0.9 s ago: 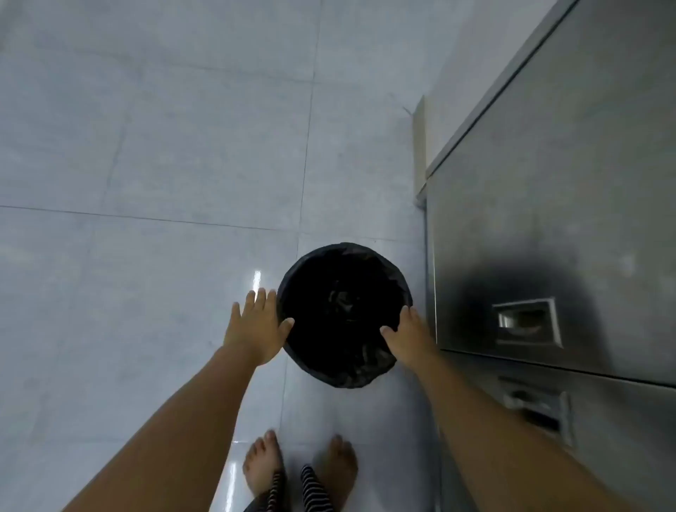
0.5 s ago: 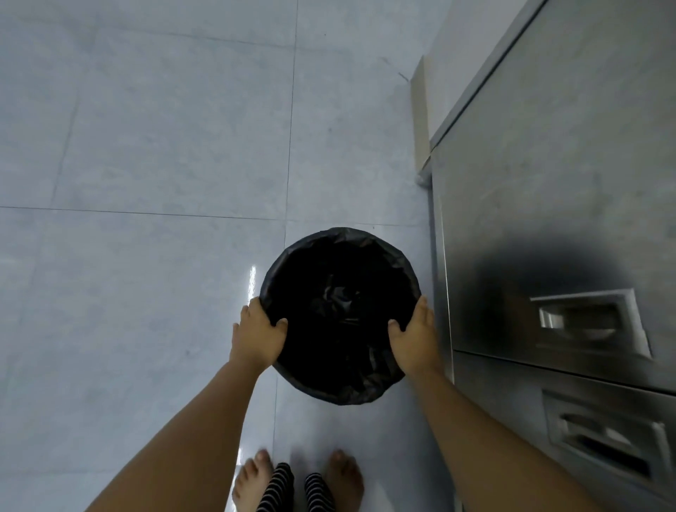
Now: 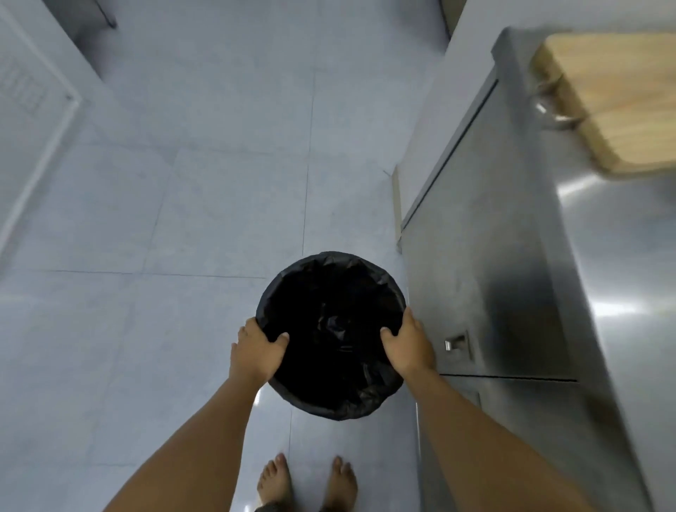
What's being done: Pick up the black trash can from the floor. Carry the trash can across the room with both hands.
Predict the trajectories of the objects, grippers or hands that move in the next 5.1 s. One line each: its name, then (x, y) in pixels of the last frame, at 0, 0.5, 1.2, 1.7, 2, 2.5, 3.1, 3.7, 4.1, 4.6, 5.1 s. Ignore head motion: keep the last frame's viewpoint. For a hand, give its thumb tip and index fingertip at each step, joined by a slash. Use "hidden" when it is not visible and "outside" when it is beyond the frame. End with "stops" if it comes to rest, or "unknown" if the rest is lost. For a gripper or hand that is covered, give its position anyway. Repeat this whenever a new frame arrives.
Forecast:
black trash can with liner: (332, 335) (344, 296) (288, 152) (314, 14) outside outside outside outside outside outside outside
left hand: (288, 332)/(263, 328) (265, 292)/(229, 279) (205, 109)/(184, 121) outside outside outside outside outside outside outside outside
right hand: (386, 326)/(409, 306) (440, 271)/(465, 243) (376, 126)/(394, 134) outside/(395, 2) outside outside outside outside outside outside outside

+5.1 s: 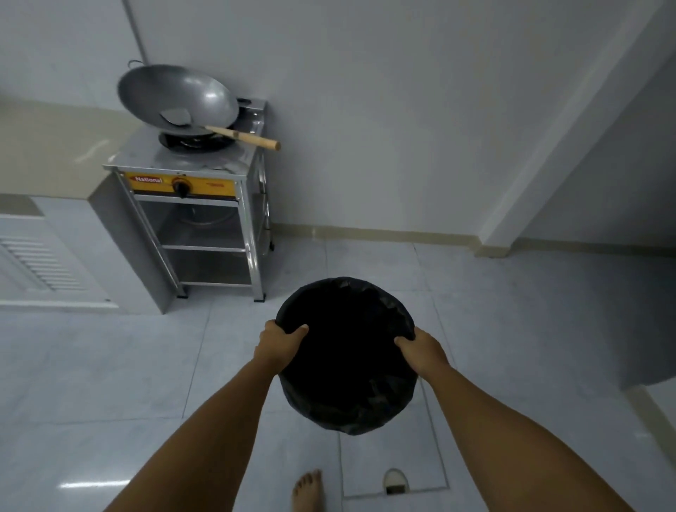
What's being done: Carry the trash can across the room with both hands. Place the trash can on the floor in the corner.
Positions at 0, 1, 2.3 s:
black trash can with liner: (346, 355) (318, 258) (314, 248)
left hand: (309, 321)/(284, 324) (298, 249)/(288, 254) (293, 244)/(283, 240)
right hand: (395, 338)/(397, 337) (339, 253)/(346, 255) (331, 247)/(342, 240)

